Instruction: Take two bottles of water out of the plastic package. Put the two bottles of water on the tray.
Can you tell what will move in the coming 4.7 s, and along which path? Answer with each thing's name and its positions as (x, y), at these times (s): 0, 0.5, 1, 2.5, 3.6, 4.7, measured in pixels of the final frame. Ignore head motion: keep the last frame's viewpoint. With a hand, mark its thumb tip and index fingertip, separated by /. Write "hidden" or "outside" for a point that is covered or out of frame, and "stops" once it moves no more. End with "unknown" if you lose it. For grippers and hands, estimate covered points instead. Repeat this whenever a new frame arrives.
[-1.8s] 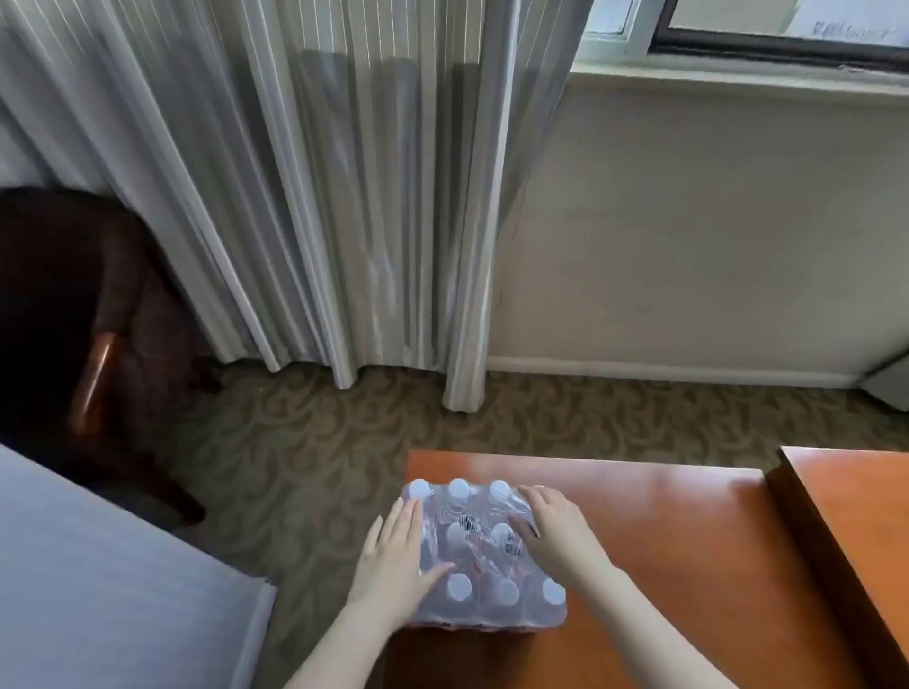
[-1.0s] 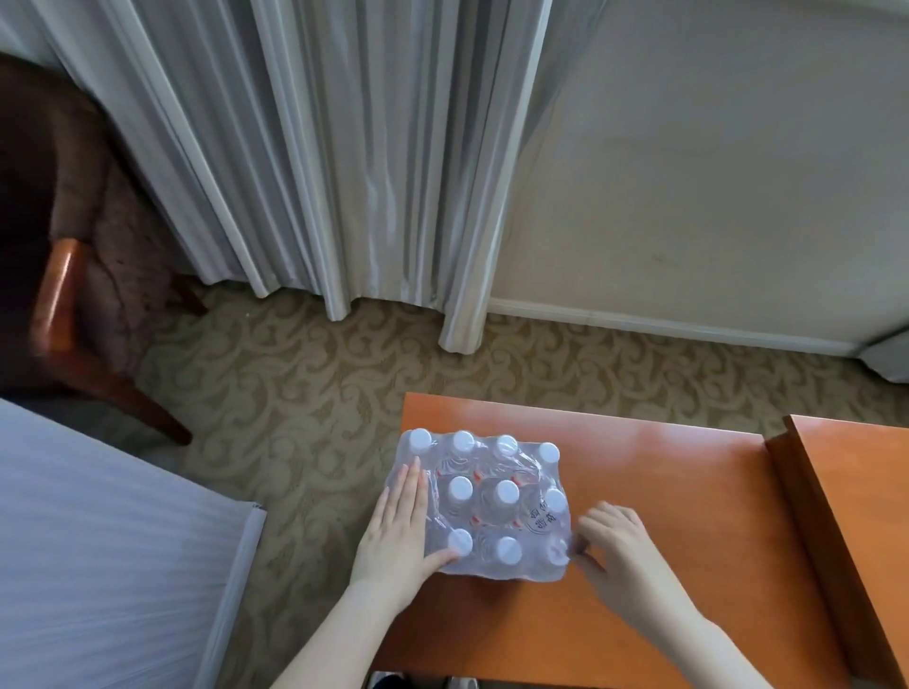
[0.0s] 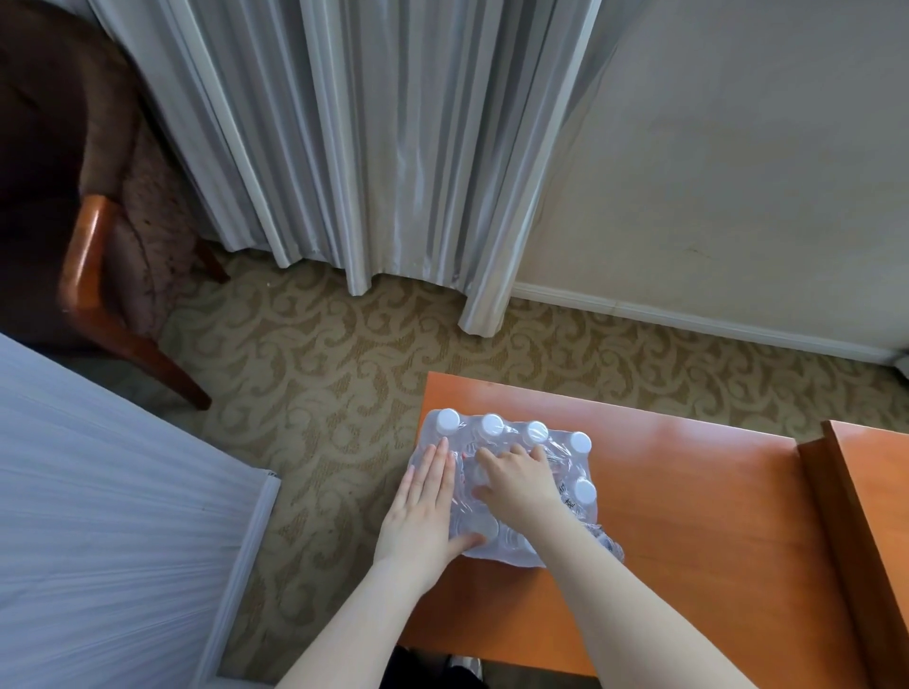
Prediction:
clear water bottle with white cap: (486, 483) (493, 471) (556, 466) (456, 481) (597, 424) hidden
clear water bottle with white cap: hidden hidden hidden (521, 493) (852, 507) hidden
left hand: (485, 524)/(448, 445) (483, 525)/(448, 447) (514, 517)/(454, 425) (485, 426)/(481, 417) (682, 331)/(648, 346) unknown
right hand: (474, 480)/(482, 451) (489, 456)/(499, 438) (568, 431)/(590, 437) (512, 490)/(537, 484) (890, 400)/(859, 389) unknown

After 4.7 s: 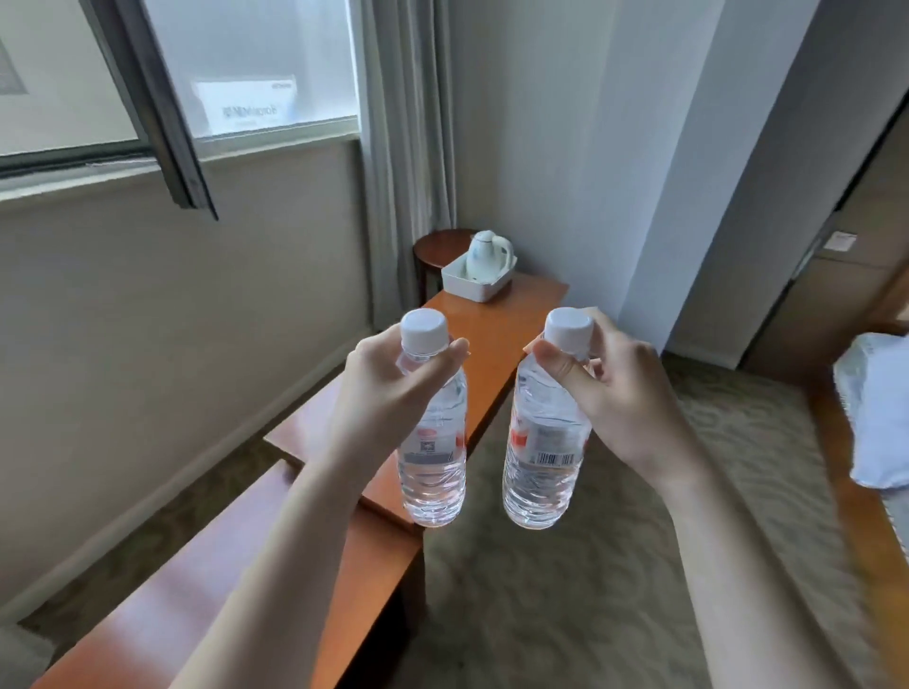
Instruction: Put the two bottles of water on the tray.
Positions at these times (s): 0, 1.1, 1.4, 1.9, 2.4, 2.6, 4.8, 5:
clear water bottle with white cap: (430, 423) (604, 231) (607, 210) (569, 200) (536, 206) (532, 216) (526, 252) (518, 233)
clear water bottle with white cap: (548, 423) (669, 218) (663, 196) (606, 185) (557, 189) (546, 203) (532, 243) (525, 219)
left hand: (458, 340)/(448, 357) (626, 194)/(618, 209) (622, 182)/(614, 194) (574, 181)/(572, 186) (539, 195)/(538, 197) (533, 209)/(531, 208) (522, 246)/(515, 252) (511, 226)/(506, 232)
right hand: (536, 341)/(539, 340) (676, 177)/(678, 193) (661, 168)/(663, 177) (601, 166)/(599, 173) (552, 178)/(549, 184) (540, 194)/(536, 200) (527, 241)/(523, 241) (518, 220)/(519, 214)

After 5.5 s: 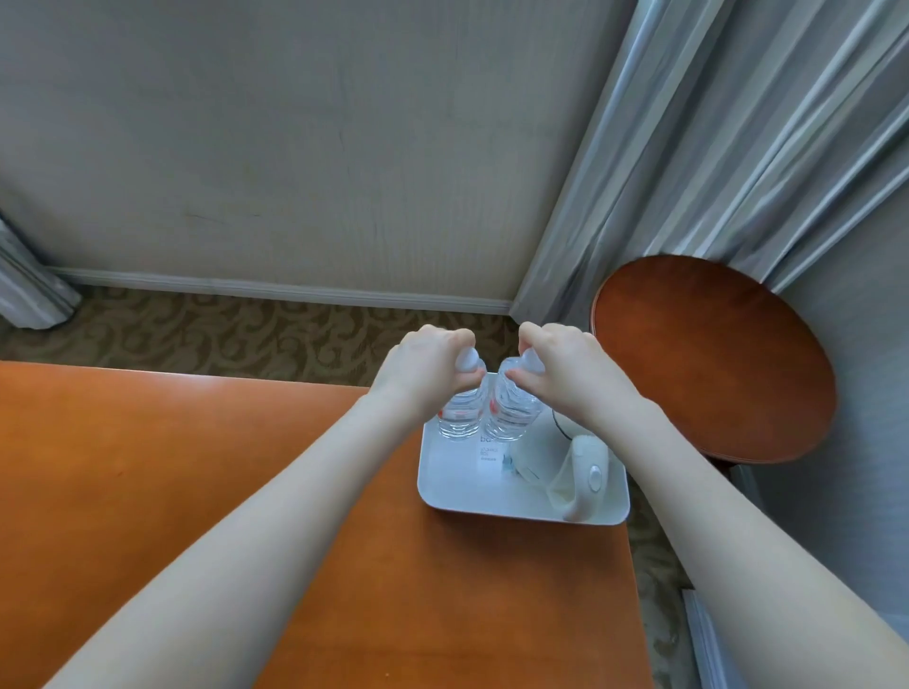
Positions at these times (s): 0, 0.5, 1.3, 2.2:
clear water bottle with white cap: (514, 398) (501, 384) stops
left hand: (484, 364)/(462, 354) (471, 358)/(456, 355) (454, 371)/(466, 344) (474, 343)/(455, 348)
right hand: (508, 367)/(528, 355) (498, 360)/(513, 352) (501, 369)/(493, 348) (492, 349)/(512, 349)

